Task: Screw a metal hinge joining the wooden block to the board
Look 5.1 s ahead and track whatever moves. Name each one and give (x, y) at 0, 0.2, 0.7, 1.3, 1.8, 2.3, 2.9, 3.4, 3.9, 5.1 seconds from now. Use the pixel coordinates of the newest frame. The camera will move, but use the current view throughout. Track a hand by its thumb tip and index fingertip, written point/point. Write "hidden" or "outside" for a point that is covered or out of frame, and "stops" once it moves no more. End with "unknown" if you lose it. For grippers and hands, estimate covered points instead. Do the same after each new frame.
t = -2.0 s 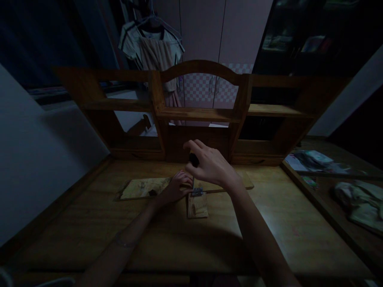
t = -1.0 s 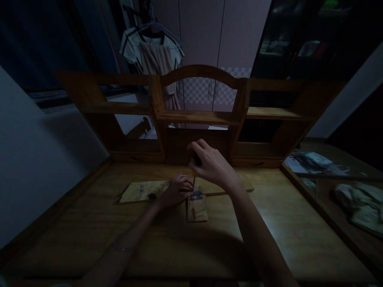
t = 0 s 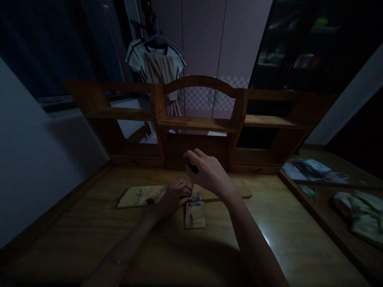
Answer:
yellow and black screwdriver: (193, 173) (192, 175) (190, 173) (190, 175) (191, 175) (191, 177) (191, 180) (191, 180) (191, 181) (229, 174)
right hand: (188, 168)/(186, 160) (187, 172)/(185, 159) (185, 169)/(185, 163) (186, 171)/(185, 161) (188, 172)/(185, 165) (187, 173)/(183, 162) (188, 175)/(183, 163) (188, 172)/(184, 163) (188, 173)/(183, 164) (234, 161)/(228, 148)

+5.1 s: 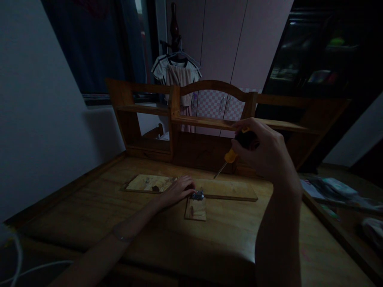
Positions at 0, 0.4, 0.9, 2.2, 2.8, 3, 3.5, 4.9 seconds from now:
yellow and black screwdriver: (233, 153) (209, 159) (202, 163) (203, 157) (210, 153) (218, 151) (221, 152) (206, 166)
left hand: (196, 191)/(194, 190) (196, 190)/(195, 190) (196, 190)/(194, 189) (192, 180)/(192, 182) (177, 169)/(177, 171) (129, 168)/(127, 171) (160, 164)/(160, 164) (202, 192)/(202, 192)
right hand: (238, 142)/(234, 128) (211, 149)/(210, 144) (201, 154)/(201, 149) (206, 147)/(204, 141) (214, 143)/(213, 136) (224, 141)/(222, 133) (226, 142)/(225, 131) (203, 157)/(205, 152)

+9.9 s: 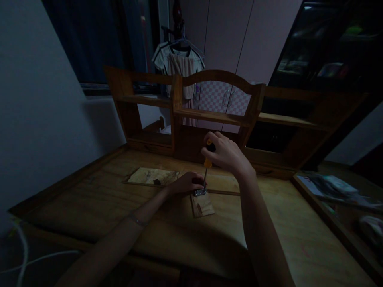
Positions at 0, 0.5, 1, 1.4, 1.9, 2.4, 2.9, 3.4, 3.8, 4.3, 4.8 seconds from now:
metal hinge: (199, 192) (201, 188) (200, 184) (200, 187) (204, 192) stops

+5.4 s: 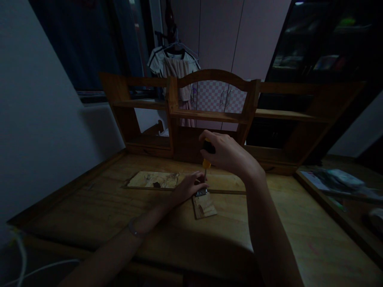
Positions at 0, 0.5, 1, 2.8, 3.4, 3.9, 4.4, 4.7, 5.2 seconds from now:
yellow and black screwdriver: (207, 160) (208, 160) (208, 159) (224, 145) (223, 154) (219, 157) stops
small wooden block: (204, 205) (204, 204) (204, 205) (206, 215) (204, 206) stops
left hand: (209, 186)/(207, 182) (208, 184)/(207, 181) (207, 186)/(209, 181) (142, 160)/(141, 159) (206, 192)/(206, 189) (206, 189)/(206, 189) (206, 191)/(207, 189) (206, 189)/(206, 188) (205, 184)/(205, 183)
right hand: (206, 151)/(201, 142) (207, 150)/(202, 140) (207, 149)/(203, 140) (230, 131)/(223, 117) (224, 141)/(220, 133) (220, 144)/(216, 137) stops

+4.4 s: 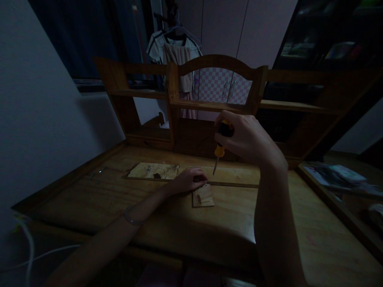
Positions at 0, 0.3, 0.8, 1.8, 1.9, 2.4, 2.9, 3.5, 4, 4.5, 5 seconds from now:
yellow and black screwdriver: (220, 148) (220, 148) (221, 148) (231, 146) (229, 147) (219, 149) (205, 155) (201, 157) stops
right hand: (221, 135)/(217, 128) (221, 135)/(217, 128) (221, 135)/(217, 128) (233, 131)/(228, 120) (232, 131)/(227, 120) (219, 135)/(217, 128) (205, 143)/(204, 139) (201, 147)/(200, 143) (201, 147)/(201, 142) (199, 143)/(203, 139) (199, 147)/(198, 141)

